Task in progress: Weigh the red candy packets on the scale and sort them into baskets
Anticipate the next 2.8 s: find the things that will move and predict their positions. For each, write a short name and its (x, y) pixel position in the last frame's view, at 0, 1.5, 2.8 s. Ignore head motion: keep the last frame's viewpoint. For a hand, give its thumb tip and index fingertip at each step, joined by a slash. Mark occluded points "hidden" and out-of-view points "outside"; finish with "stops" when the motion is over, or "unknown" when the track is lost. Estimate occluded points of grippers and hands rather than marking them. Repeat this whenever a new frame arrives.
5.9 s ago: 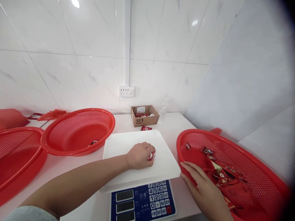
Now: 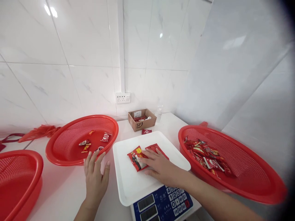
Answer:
right hand: (145, 170)/(138, 158) (154, 158)/(149, 149) (211, 168)/(200, 153)

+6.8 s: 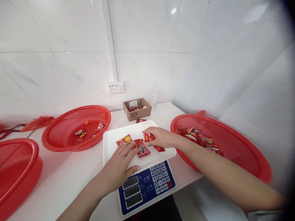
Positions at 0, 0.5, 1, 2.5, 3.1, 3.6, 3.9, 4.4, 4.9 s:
red date packet with black character: (142, 149) (146, 156) stops
red candy packet with black and white edge: (153, 142) (148, 133) (136, 132) (144, 131) (143, 131) (141, 126) (138, 133) (138, 131) (151, 128)
left hand: (139, 166)/(140, 149) (152, 180)/(149, 154) (149, 179)/(148, 155) (148, 134)/(148, 132) (149, 136)/(147, 135) (145, 128)/(144, 134) (140, 134)/(136, 131) (146, 145)/(145, 134) (146, 138)/(152, 131)
right hand: (146, 144)/(142, 132) (139, 126)/(139, 120) (148, 141)/(142, 137) (147, 136)/(147, 139) (149, 137)/(154, 144) (154, 137)/(149, 133) (158, 143)/(154, 138) (151, 147)/(143, 142) (159, 136)/(160, 122)

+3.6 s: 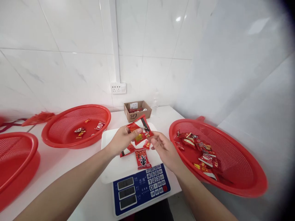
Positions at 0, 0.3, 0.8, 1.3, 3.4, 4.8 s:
red candy packet with black and white edge: (140, 127) (136, 134) (136, 133) (149, 130) hidden hidden
small red candy packet: hidden hidden hidden hidden (188, 133) (136, 137)
left hand: (144, 129)/(143, 135) (138, 135)/(134, 132) (143, 146)/(143, 135) (144, 140)/(151, 133) unknown
right hand: (151, 139)/(148, 134) (155, 145)/(152, 140) (148, 149)/(141, 143) (157, 138)/(159, 125) (183, 136)/(185, 137) (161, 141)/(154, 136)

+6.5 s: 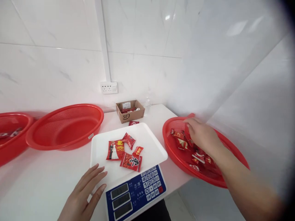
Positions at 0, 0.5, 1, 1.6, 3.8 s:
red and white candy packet: hidden hidden (190, 156) (142, 142) (135, 138)

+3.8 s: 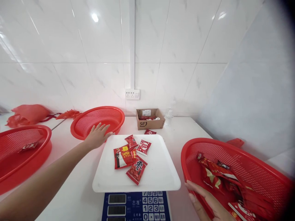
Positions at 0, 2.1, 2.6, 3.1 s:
tiny red candy with yellow lettering: (134, 154) (132, 148) (101, 128) (92, 130)
left hand: (112, 133)/(111, 128) (136, 151)/(133, 148) (107, 130)/(104, 131) (142, 192)/(154, 156)

